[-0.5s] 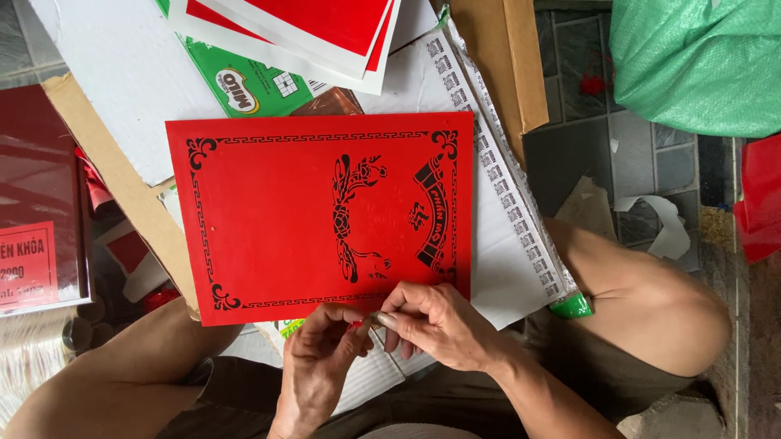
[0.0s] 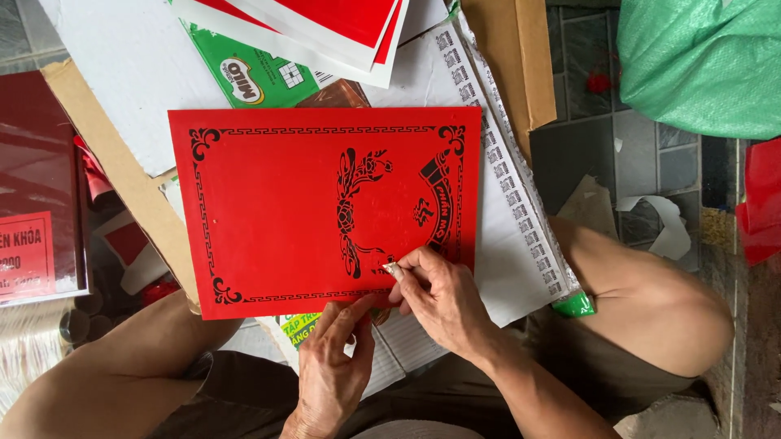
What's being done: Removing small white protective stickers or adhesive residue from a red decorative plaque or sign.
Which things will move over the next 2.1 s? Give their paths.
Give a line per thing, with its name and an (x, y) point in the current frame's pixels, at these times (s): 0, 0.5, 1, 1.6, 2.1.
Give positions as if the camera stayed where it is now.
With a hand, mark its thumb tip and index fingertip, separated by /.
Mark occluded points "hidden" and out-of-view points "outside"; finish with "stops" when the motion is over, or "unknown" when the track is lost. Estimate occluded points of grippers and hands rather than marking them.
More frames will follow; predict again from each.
small metal blade tool: (394, 270) (390, 268) (385, 311) (386, 268) (389, 268)
left hand: (365, 323)/(370, 298) (373, 310)/(375, 269) (367, 326)/(364, 307) (361, 313)/(363, 281) (374, 308)/(374, 263)
right hand: (395, 273)/(397, 274) (393, 273)/(396, 273) (391, 308)/(389, 313) (390, 272)/(392, 272) (391, 272)/(392, 275)

